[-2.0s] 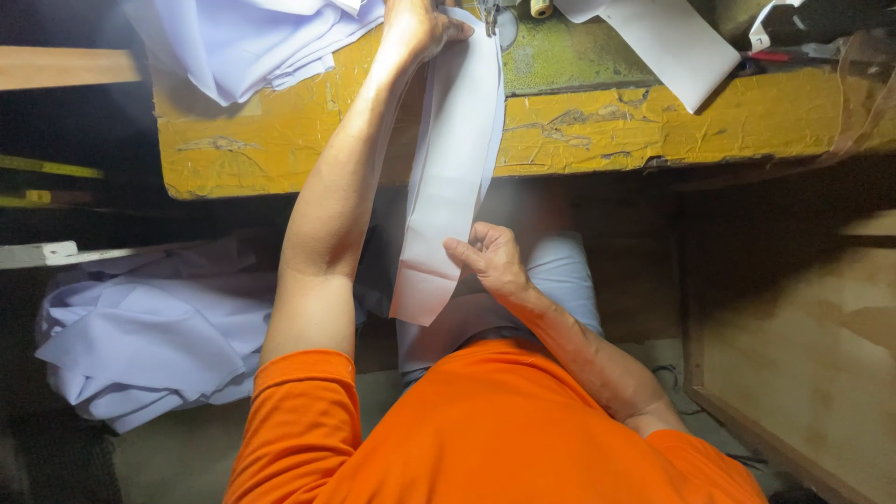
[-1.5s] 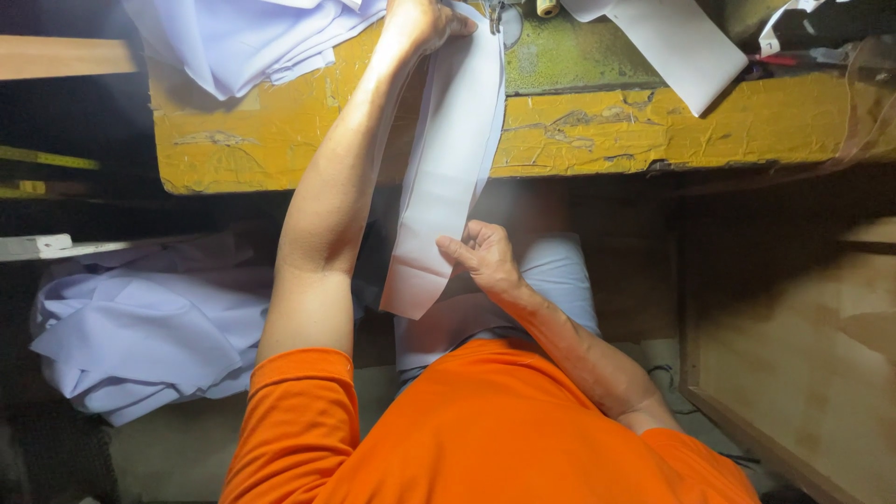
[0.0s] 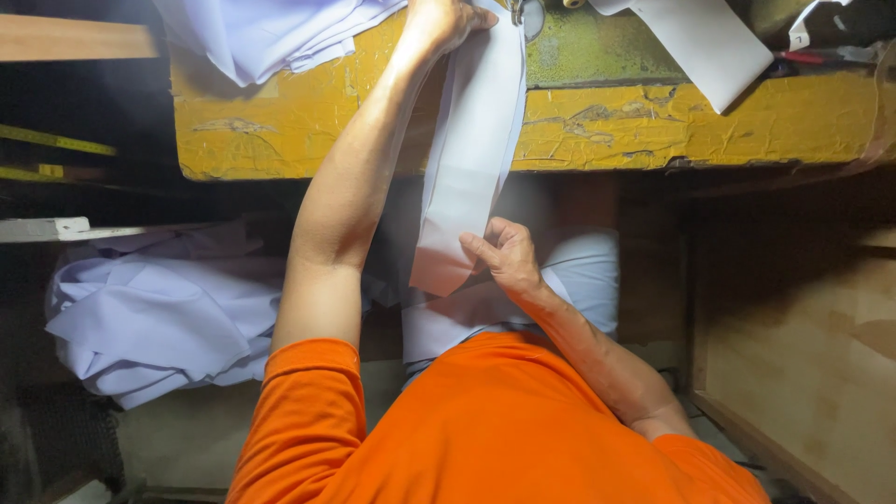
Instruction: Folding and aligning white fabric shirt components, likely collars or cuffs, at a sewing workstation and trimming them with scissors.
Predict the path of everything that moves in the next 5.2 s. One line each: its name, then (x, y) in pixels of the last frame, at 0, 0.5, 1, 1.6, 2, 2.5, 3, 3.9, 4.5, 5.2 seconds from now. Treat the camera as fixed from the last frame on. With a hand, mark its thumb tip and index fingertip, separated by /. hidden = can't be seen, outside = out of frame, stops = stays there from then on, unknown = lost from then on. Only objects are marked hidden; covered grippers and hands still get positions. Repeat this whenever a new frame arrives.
long layered white fabric collar strip: (473, 133) (472, 148) (425, 149) (452, 208) (484, 172) (497, 174) (489, 190) (481, 179) (482, 195) (458, 194)
left hand: (496, 22)/outside (400, 32)/(388, 21) (233, 78)/(211, 78) (317, 211)/(265, 173) (503, 141)/(486, 141) (511, 147)/(515, 109) (495, 169)/(506, 146) (465, 103)/(474, 118) (494, 145)/(491, 148) (436, 77)/(453, 72)
right hand: (461, 237)/(481, 253) (527, 252)/(550, 238) (539, 219)/(534, 210) (511, 170)/(525, 166) (586, 82)/(601, 66) (537, 161)/(547, 167) (531, 185)/(537, 186) (516, 175)/(522, 168) (514, 177)/(519, 175) (504, 258)/(488, 255)

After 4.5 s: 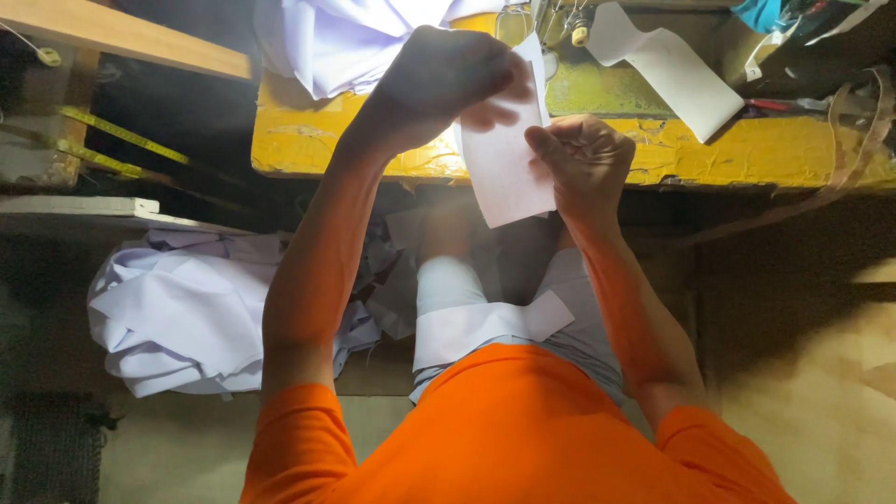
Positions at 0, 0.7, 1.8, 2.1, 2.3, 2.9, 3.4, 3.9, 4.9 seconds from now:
long layered white fabric collar strip: (507, 137) (485, 160) (491, 197) (494, 198) (497, 197) (508, 198) (511, 193) (511, 190) (512, 185)
left hand: (519, 79)/(516, 91) (479, 57)/(492, 53) (483, 87)/(469, 97) (486, 87)/(461, 97) (488, 86)/(466, 97) (520, 95)/(499, 95) (536, 101)/(524, 89) (537, 100)/(520, 94) (536, 94)/(516, 76)
right hand: (531, 131)/(535, 137) (518, 228)/(504, 232) (522, 252)/(527, 271) (524, 251)/(536, 273) (530, 248)/(541, 275) (533, 250)/(543, 276) (528, 255)/(536, 276) stops

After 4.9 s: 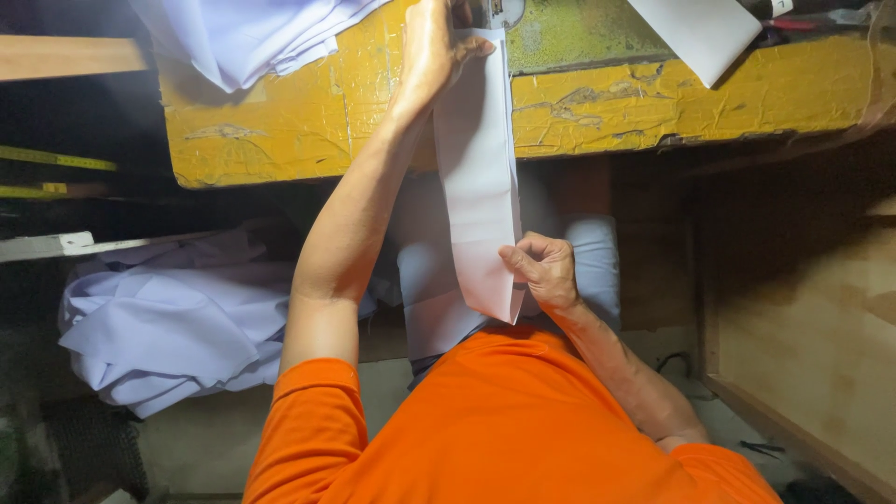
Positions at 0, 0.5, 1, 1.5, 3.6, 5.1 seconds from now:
long layered white fabric collar strip: (477, 171) (478, 162) (476, 155) (476, 152) (480, 150) (476, 122)
right hand: (500, 249)/(513, 268) (499, 227)/(514, 253) (499, 223)/(513, 245) (498, 219)/(510, 242) (500, 231)/(511, 246) (829, 128)/(850, 99)

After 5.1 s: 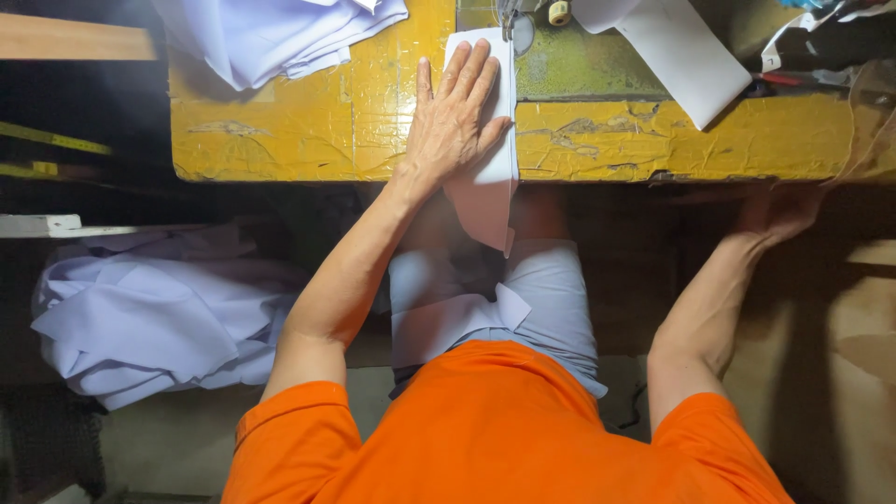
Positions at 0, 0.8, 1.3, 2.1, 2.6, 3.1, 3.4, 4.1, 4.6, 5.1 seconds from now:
long layered white fabric collar strip: (486, 140) (490, 141) (491, 140) (490, 142) (489, 142) (491, 144) (494, 155) (492, 164) (485, 138) (477, 124)
left hand: (511, 117)/(495, 56) (496, 106)/(500, 58) (491, 100)/(502, 59) (499, 92)/(500, 54) (500, 85)/(500, 50) (502, 92)/(501, 50) (501, 100)/(498, 56) (502, 113)/(496, 73) (485, 133)/(488, 95) (507, 181)/(490, 144)
right hand: (815, 177)/(835, 151) (628, 195)/(623, 198) (502, 129)/(507, 94) (498, 127)/(505, 89) (499, 122)/(505, 84) (498, 120)/(505, 83) (511, 136)/(506, 106) (538, 189)/(512, 168) (535, 187)/(509, 172) (530, 186)/(506, 172)

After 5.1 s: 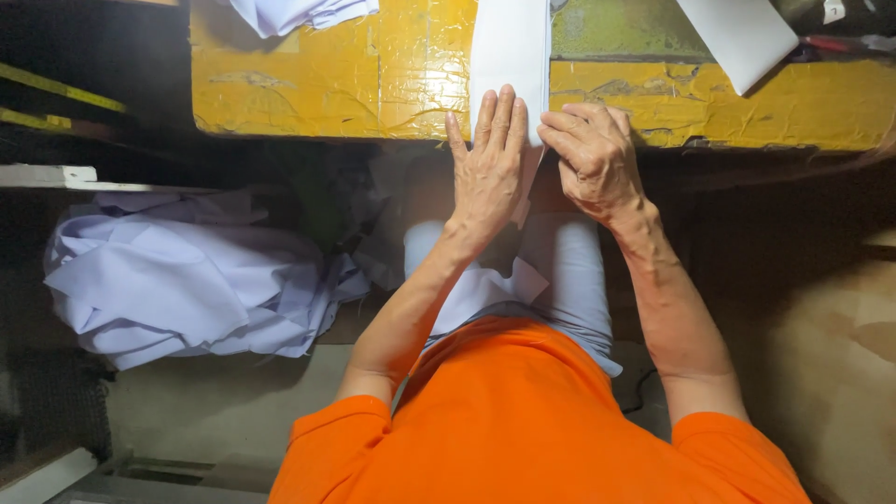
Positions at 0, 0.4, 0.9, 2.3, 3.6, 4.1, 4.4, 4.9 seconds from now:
long layered white fabric collar strip: (510, 77) (511, 74) (514, 87) (510, 92) (518, 65) (516, 59) stops
left hand: (535, 142)/(521, 100) (522, 144)/(521, 102) (505, 138)/(521, 107) (504, 146)/(524, 114) (530, 85)/(535, 39) (531, 60)/(537, 16) (531, 41)/outside (525, 30)/outside
right hand: (562, 143)/(538, 128) (563, 149)/(546, 133) (534, 161)/(547, 187) (537, 169)/(547, 188) (556, 133)/(534, 127) (553, 112)/(533, 102) (551, 95)/(532, 86) (552, 77)/(534, 65)

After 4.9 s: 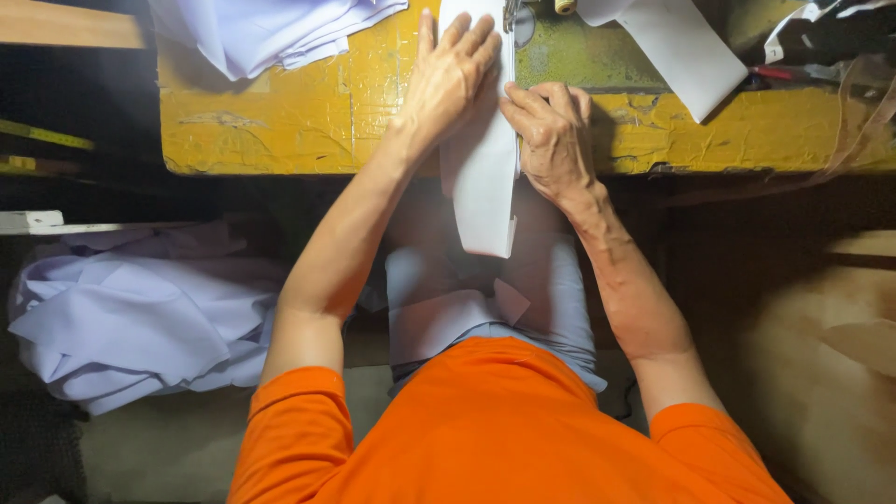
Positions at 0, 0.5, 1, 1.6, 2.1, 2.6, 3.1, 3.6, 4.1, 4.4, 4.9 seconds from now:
long layered white fabric collar strip: (482, 92) (478, 110) (478, 107) (480, 89) (478, 67) (480, 66) (479, 106) (480, 127) (480, 127) (479, 126) (478, 113)
left hand: (492, 64)/(500, 30) (447, 194)/(484, 161) (456, 188)/(494, 161) (456, 158)/(494, 124) (457, 156)/(491, 102) (470, 141)/(492, 84) (469, 180)/(499, 162) (476, 191)/(503, 174) (467, 195)/(507, 176) (477, 197)/(509, 177) (470, 211)/(510, 183)
right hand: (519, 111)/(501, 99) (526, 183)/(503, 164) (525, 186)/(503, 168) (533, 167)/(502, 154) (526, 139)/(500, 127) (526, 121)/(502, 108) (524, 205)/(532, 188) (501, 222)/(508, 228) (503, 231)/(510, 232) (503, 232)/(514, 238) (534, 186)/(516, 172)

